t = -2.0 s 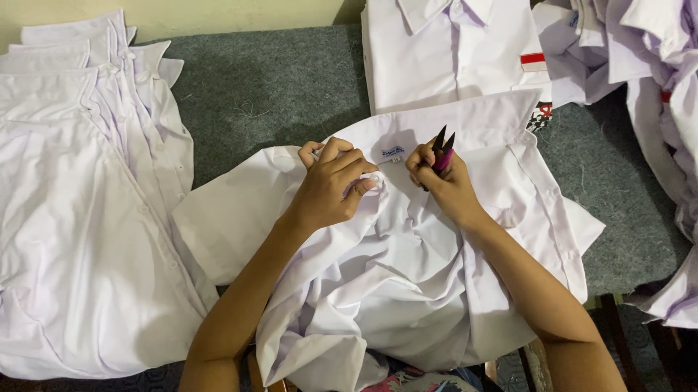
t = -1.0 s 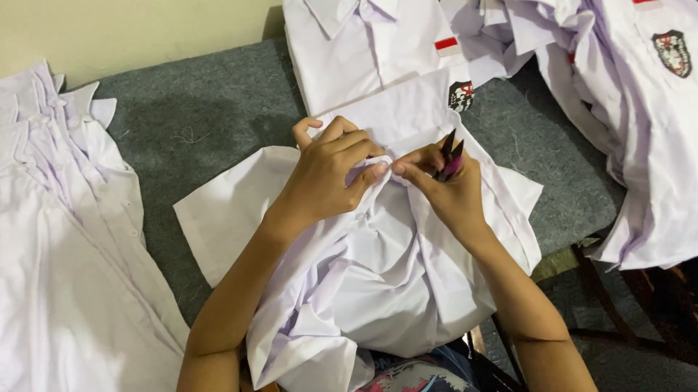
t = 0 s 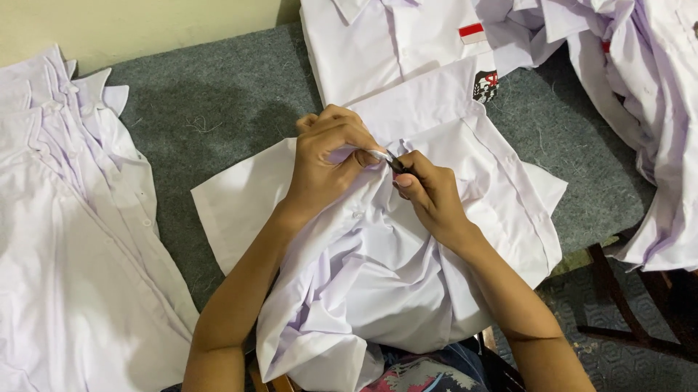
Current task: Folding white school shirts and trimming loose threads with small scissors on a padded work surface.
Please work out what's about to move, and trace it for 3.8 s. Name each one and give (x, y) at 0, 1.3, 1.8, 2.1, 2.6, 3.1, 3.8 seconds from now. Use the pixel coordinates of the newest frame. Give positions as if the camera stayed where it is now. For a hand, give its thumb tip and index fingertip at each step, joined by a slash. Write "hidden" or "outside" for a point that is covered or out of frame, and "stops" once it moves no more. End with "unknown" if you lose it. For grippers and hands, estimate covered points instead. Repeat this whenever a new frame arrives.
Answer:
small pink and black thread scissors: (402, 170) (398, 171) (412, 162) (438, 157) (448, 150) (434, 173) (568, 113)
left hand: (385, 149)/(380, 156) (384, 150)/(376, 156) (386, 155)/(378, 139) (397, 170)/(383, 142) (383, 165)/(384, 129) (389, 172)/(390, 135) (383, 164)/(380, 139)
right hand: (401, 176)/(395, 179) (405, 170)/(391, 190) (420, 162)/(394, 166) (403, 155)/(407, 158) (435, 147)/(421, 158) (401, 180)/(405, 184) (532, 114)/(523, 112)

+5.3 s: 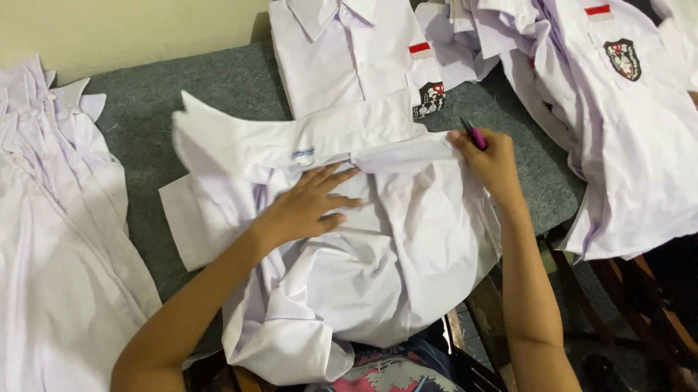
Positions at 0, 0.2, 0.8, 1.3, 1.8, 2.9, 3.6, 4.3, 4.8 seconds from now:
white short-sleeved school shirt: (344, 223) (328, 227) (332, 225) (332, 226) (333, 228) (332, 227) stops
small pink and black thread scissors: (476, 136) (443, 139) (446, 133) (442, 172) (404, 223) (406, 205) (401, 208) stops
left hand: (344, 221)/(356, 205) (298, 233)/(315, 210) (370, 219)/(369, 176) (360, 218)/(354, 201) (356, 200)/(352, 206) (369, 176)/(363, 181) (373, 183)/(362, 189) stops
right hand: (448, 138)/(470, 159) (420, 142)/(442, 163) (425, 136)/(435, 141) (413, 176)/(420, 170) (396, 224)/(378, 204) (391, 215)/(394, 197) (384, 214)/(385, 199) stops

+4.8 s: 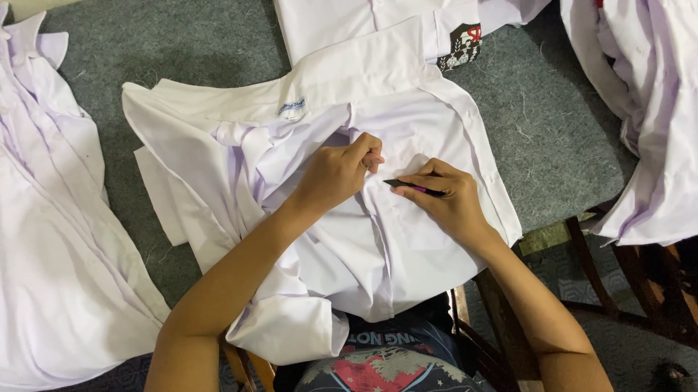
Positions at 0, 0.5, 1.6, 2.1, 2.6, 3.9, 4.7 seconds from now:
small pink and black thread scissors: (413, 187) (437, 178) (542, 131) (483, 155) (472, 159) (456, 171) (457, 170)
left hand: (383, 157)/(371, 162) (394, 167)/(381, 169) (390, 164)/(394, 156) (413, 159)/(420, 152) (428, 153)/(418, 148) stops
right hand: (395, 189)/(397, 176) (400, 193)/(411, 159) (522, 130)/(530, 118) (464, 153)/(469, 141) (454, 172)/(471, 149) (441, 173)/(449, 163) (442, 172)/(450, 163)

